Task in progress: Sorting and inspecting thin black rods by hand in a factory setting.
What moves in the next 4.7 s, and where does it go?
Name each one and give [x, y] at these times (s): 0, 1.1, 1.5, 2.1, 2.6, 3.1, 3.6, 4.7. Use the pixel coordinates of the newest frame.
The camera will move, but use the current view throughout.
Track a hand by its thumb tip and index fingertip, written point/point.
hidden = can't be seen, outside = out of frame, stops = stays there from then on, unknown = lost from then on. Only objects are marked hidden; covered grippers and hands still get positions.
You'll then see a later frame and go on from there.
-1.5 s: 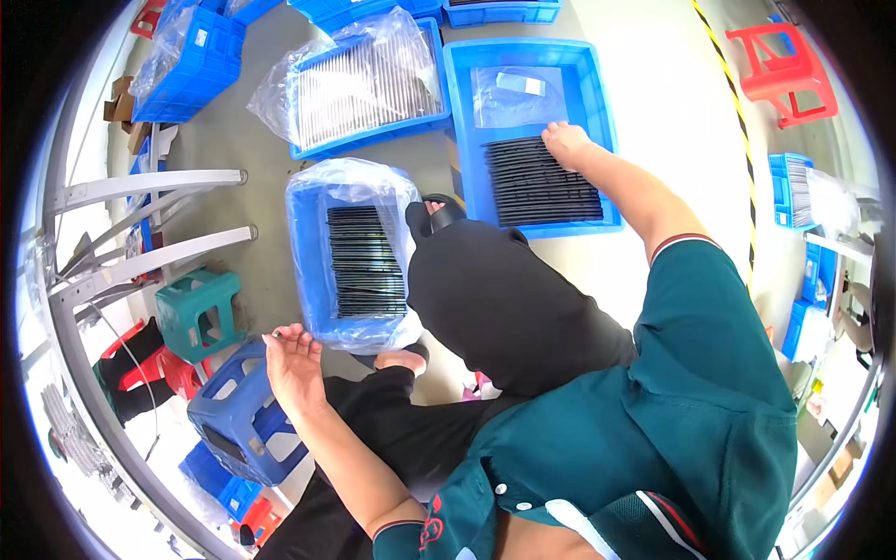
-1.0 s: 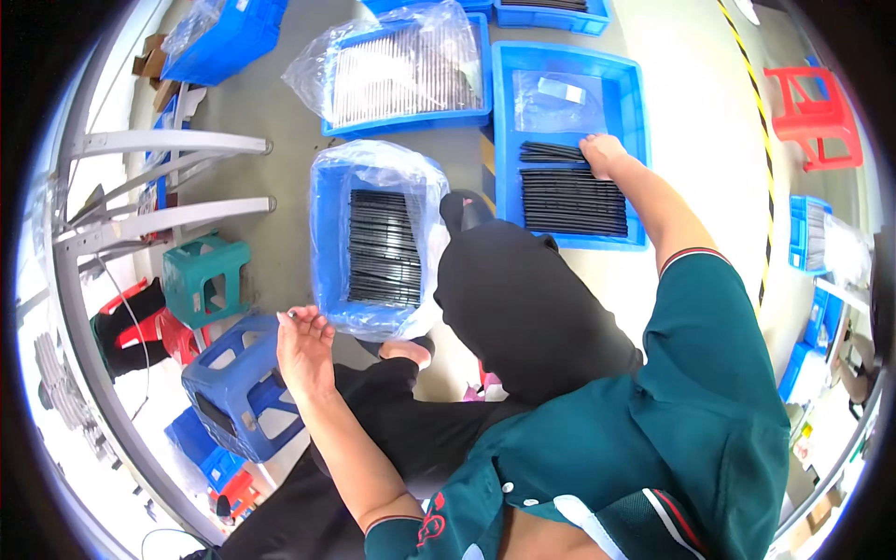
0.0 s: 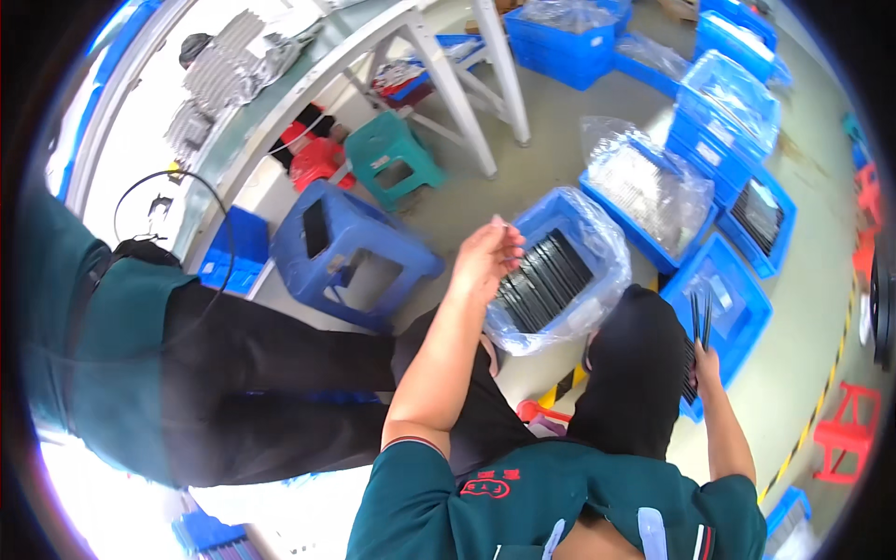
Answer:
bunch of thin black rods: [701, 329] [518, 231] [519, 229] [515, 238] [556, 174] [612, 152] [514, 197] [509, 227]
small metal ring gauge: [504, 224] [426, 201] [445, 199] hidden hidden hidden hidden hidden
left hand: [496, 218]/[511, 233] [417, 197]/[439, 199] [437, 196]/[457, 200] [446, 188]/[464, 195] [495, 208]/[511, 222] [534, 280]/[535, 301] [533, 268]/[542, 286] [432, 217]/[451, 224]
right hand: [697, 338]/[696, 354] [516, 261]/[528, 265] [516, 259]/[528, 262] [514, 260]/[524, 264] [543, 201]/[550, 202] [590, 155]/[593, 172] [505, 226]/[522, 235] [505, 255]/[518, 259]

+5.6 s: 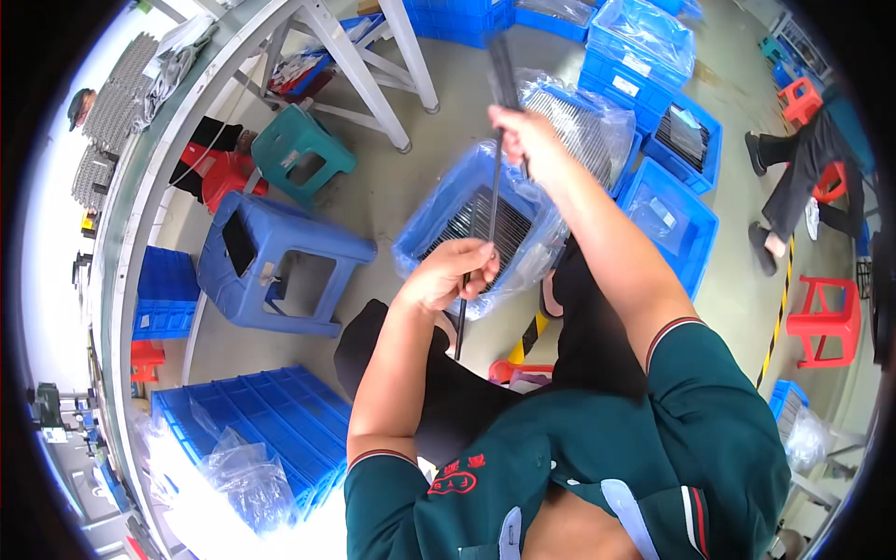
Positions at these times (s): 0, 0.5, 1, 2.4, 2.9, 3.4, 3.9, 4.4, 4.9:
bunch of thin black rods: [510, 101] [436, 177] [445, 188] [514, 105] [451, 181] [446, 188] [437, 201] [467, 198] [461, 264]
left hand: [490, 245]/[491, 266] [458, 216]/[483, 231] [351, 192]/[373, 193] [488, 231]/[495, 253] [451, 205]/[473, 222] [357, 193]/[379, 193] [413, 187]/[431, 197] [461, 201]/[476, 219] [449, 210]/[469, 226]
right hand: [492, 110]/[501, 127] [444, 205]/[458, 213] [457, 213]/[465, 214] [498, 113]/[505, 129] [452, 197]/[460, 204] [457, 208]/[468, 210] [447, 206]/[459, 210] [455, 167]/[462, 180] [490, 130]/[498, 148]

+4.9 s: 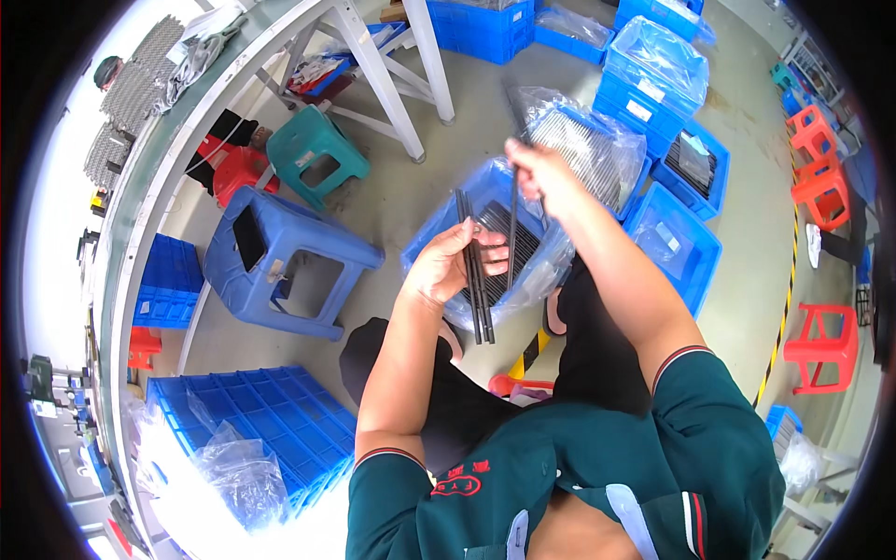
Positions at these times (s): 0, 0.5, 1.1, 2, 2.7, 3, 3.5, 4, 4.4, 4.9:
bunch of thin black rods: [475, 273] [457, 265] [442, 237] [487, 281] [466, 267] [413, 245] [415, 240] [423, 236] [438, 228] [480, 270]
left hand: [467, 220]/[485, 236] [426, 203]/[447, 217] [406, 191]/[425, 197] [499, 233]/[506, 254] [440, 207]/[462, 222] [370, 203]/[393, 204] [373, 202]/[394, 203] [378, 194]/[398, 197] [420, 193]/[437, 203] [480, 215]/[493, 235]
right hand: [511, 144]/[518, 163] [462, 193]/[480, 204] [474, 218]/[474, 218] [524, 122]/[526, 138] [459, 197]/[470, 209] [479, 214]/[481, 227] [476, 228]/[481, 235] [463, 231]/[451, 234] [460, 216]/[452, 216] [466, 172]/[471, 184]

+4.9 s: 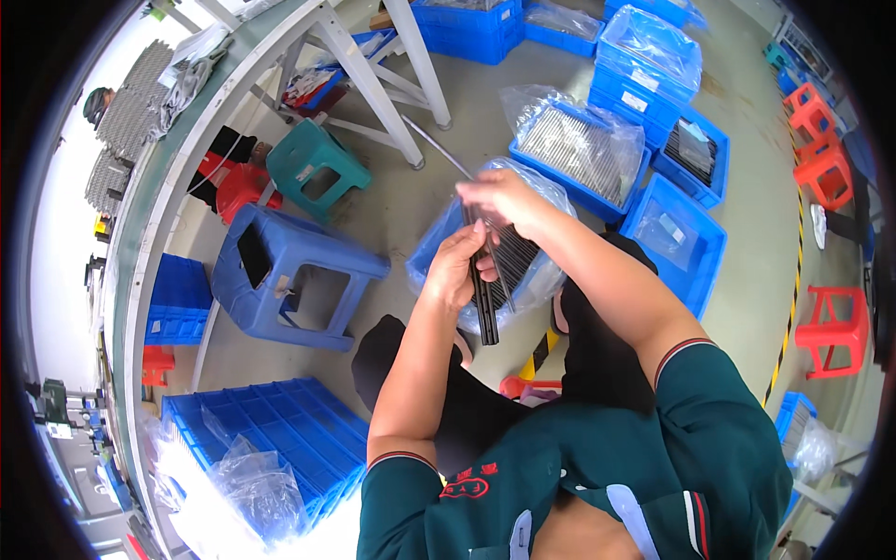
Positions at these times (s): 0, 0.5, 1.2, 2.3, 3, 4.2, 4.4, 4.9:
bunch of thin black rods: [480, 277] [472, 271] [406, 252] [432, 248] [486, 287] [515, 209] [530, 224] hidden
left hand: [477, 223]/[492, 242] [452, 222]/[474, 235] [358, 217]/[382, 213] [410, 208]/[431, 215] [480, 243]/[493, 263] [346, 240]/[380, 256] [348, 229]/[377, 256] [342, 234]/[374, 260]
right hand: [461, 180]/[467, 192] [467, 192]/[480, 207] [475, 243]/[451, 230] [454, 232]/[440, 217] [520, 136]/[521, 158] [489, 203]/[503, 203] [507, 219]/[521, 210] [520, 216]/[522, 209]

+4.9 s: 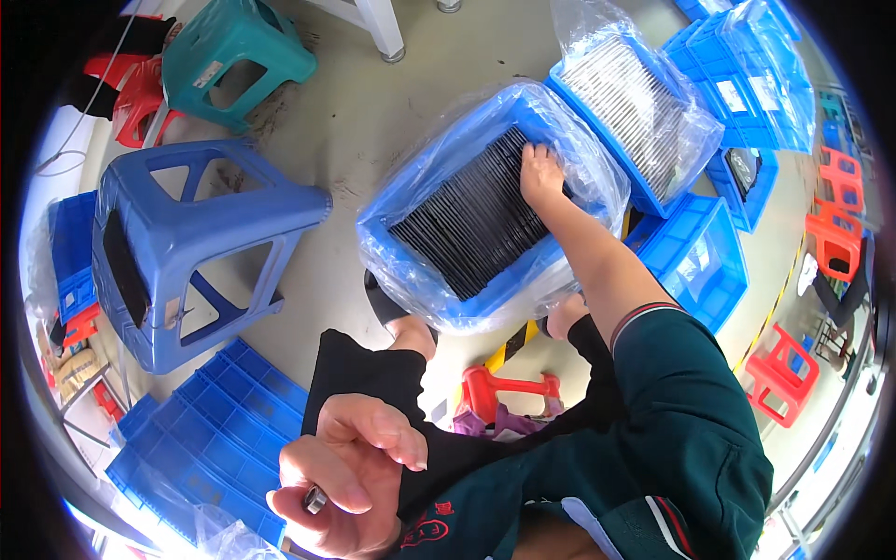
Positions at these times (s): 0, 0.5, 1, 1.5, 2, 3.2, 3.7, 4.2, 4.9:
bunch of thin black rods: hidden hidden hidden [654, 296] [654, 296] [721, 266] [534, 252] [521, 271] [604, 205]
small metal ring gauge: [315, 500] [352, 524] [414, 478] [473, 335] [473, 289] [479, 308] [282, 307] [327, 322] hidden
left hand: [264, 490]/[355, 514] [306, 519]/[394, 529] [357, 489]/[440, 485] [448, 337]/[484, 344] [449, 285]/[481, 298] [452, 303]/[491, 317] [248, 299]/[313, 285] [291, 323]/[354, 316] [542, 344]/[559, 353]
right hand: [529, 162]/[533, 151] [534, 185]/[536, 182] [698, 195]/[699, 182] [662, 320]/[662, 308] [655, 306]/[655, 297] [720, 308]/[715, 318] [532, 374]/[546, 364] [518, 368]/[531, 365] [595, 332]/[582, 309]

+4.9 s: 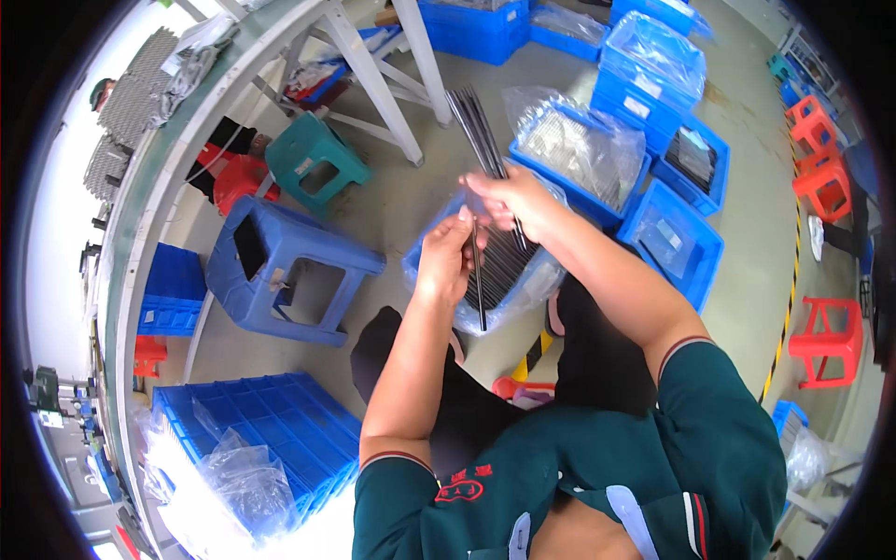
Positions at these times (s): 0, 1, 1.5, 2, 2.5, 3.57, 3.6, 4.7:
bunch of thin black rods: [493, 168] [456, 189] [465, 218] [468, 210] [480, 169] [468, 200] [466, 204] [481, 170]
left hand: [464, 210]/[481, 223] [453, 225]/[465, 245] [371, 205]/[393, 205] [417, 200]/[439, 208] [477, 217]/[493, 232] [391, 207]/[413, 213] [381, 206]/[403, 210] [438, 206]/[457, 222]
right hand: [469, 181]/[473, 189] [460, 207]/[471, 213] [462, 237]/[470, 237] [457, 218]/[463, 232] [468, 182]/[478, 194] [468, 215]/[474, 213] [468, 220]/[473, 217] [466, 187]/[470, 196]

